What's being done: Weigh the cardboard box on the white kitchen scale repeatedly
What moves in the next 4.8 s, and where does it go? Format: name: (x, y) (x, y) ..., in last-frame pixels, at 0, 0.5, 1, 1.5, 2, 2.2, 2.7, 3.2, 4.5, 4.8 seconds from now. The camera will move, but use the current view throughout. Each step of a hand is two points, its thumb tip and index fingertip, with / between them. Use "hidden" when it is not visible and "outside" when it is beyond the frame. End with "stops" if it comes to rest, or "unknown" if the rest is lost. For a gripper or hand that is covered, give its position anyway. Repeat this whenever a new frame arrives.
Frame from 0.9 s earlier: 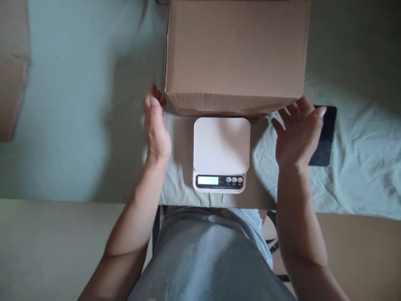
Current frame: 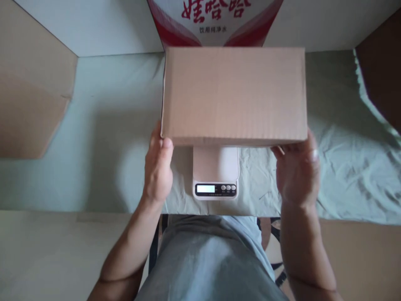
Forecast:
small brown cardboard box: (235, 95) (223, 142) (222, 139) (224, 133) (233, 77) (222, 95) (221, 98) (221, 88) (226, 141) (227, 141)
right hand: (314, 149)/(293, 121) (289, 187)/(275, 158) (278, 175)/(262, 162) (303, 188)/(280, 155) (298, 126)/(276, 106) (274, 128)/(261, 111) (275, 129)/(260, 121) (279, 118)/(259, 107) (295, 177)/(268, 157) (285, 173)/(267, 158)

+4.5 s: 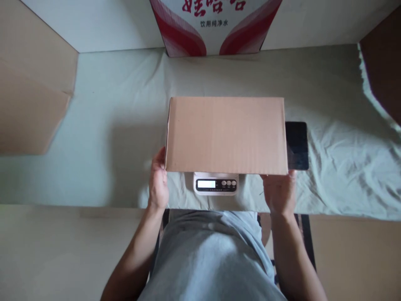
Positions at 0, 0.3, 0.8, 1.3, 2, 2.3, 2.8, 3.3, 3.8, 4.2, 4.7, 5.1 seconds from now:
small brown cardboard box: (227, 135) (228, 136) (230, 122) (230, 75) (222, 92) (222, 93) (235, 88) (224, 133) (224, 138) (225, 136) (233, 77) (221, 92)
left hand: (157, 165)/(166, 149) (162, 162)/(171, 151) (159, 171)/(164, 143) (167, 122)/(170, 99) (170, 132)/(174, 121) (169, 127)/(177, 118) (162, 133)/(164, 113) (166, 169)/(163, 151) (160, 165)/(167, 154) (156, 172)/(164, 160) (175, 127)/(179, 124) (182, 124)/(183, 119)
right hand: (296, 171)/(270, 151) (286, 168)/(268, 153) (313, 180)/(283, 151) (297, 128)/(277, 105) (277, 130)/(266, 118) (275, 125)/(268, 112) (322, 142)/(293, 117) (296, 185)/(280, 156) (285, 171)/(267, 155) (301, 180)/(277, 160) (310, 132)/(282, 111) (277, 127)/(259, 113)

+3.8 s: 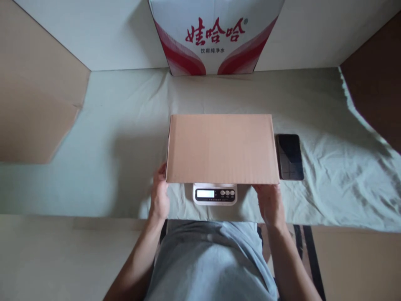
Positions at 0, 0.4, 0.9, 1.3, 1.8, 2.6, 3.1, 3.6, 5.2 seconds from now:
small brown cardboard box: (222, 149) (222, 148) (228, 99) (218, 109) (218, 108) (219, 145) (220, 151) (221, 151) (218, 109)
left hand: (161, 174)/(168, 163) (157, 182)/(165, 170) (176, 140)/(180, 137) (182, 137)/(184, 131) (174, 141)/(171, 127) (166, 193)/(174, 188) (159, 185)/(164, 166) (158, 190)/(168, 169) unknown
right hand: (279, 181)/(262, 165) (293, 190)/(271, 170) (296, 147)/(271, 127) (269, 140)/(253, 127) (273, 138)/(258, 122) (292, 206)/(268, 170) (296, 194)/(268, 169) (293, 193)/(269, 170) (264, 135)/(252, 128)

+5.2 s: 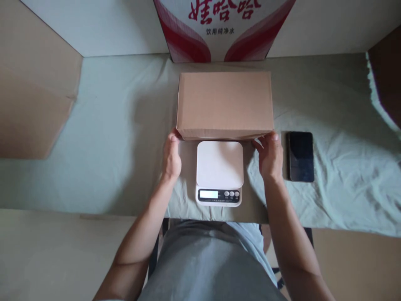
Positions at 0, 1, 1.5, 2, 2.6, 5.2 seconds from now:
small brown cardboard box: (225, 104) (230, 149) (227, 151) (229, 150) (240, 92) (232, 152)
right hand: (276, 135)/(262, 126) (297, 202)/(283, 173) (300, 192)/(277, 167) (292, 190)/(272, 171) (299, 141)/(278, 123) (294, 196)/(277, 173)

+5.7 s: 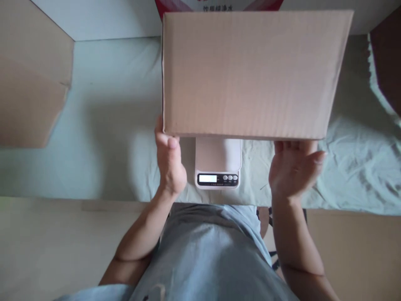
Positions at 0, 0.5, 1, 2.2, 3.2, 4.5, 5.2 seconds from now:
small brown cardboard box: (251, 75) (239, 67) (228, 83) (234, 114) (228, 132) (228, 82) (226, 84)
left hand: (172, 141)/(170, 116) (175, 111)/(175, 96) (176, 113)/(180, 102) (170, 151)/(164, 129) (168, 160)/(172, 150) (184, 103)/(179, 97) (175, 130)/(179, 121)
right hand: (325, 150)/(300, 126) (295, 118)/(276, 102) (276, 114)/(263, 103) (296, 158)/(286, 137) (290, 161)/(272, 147) (270, 110)/(264, 99) (264, 136)/(263, 125)

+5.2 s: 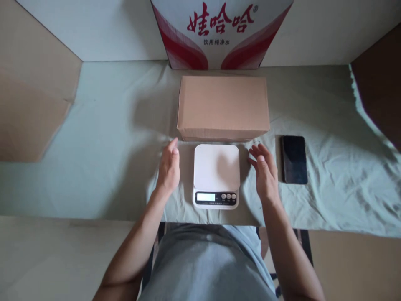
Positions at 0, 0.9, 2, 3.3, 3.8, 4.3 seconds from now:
small brown cardboard box: (224, 106) (232, 138) (225, 150) (224, 106) (225, 106) (238, 108)
left hand: (174, 149)/(178, 138) (167, 176)/(167, 152) (162, 180)/(170, 167) (181, 131)/(180, 122) (178, 140)/(177, 130) unknown
right hand: (262, 156)/(260, 144) (293, 184)/(284, 160) (275, 183)/(266, 167) (268, 140)/(261, 124) (273, 144)/(264, 130) (309, 169)/(284, 136)

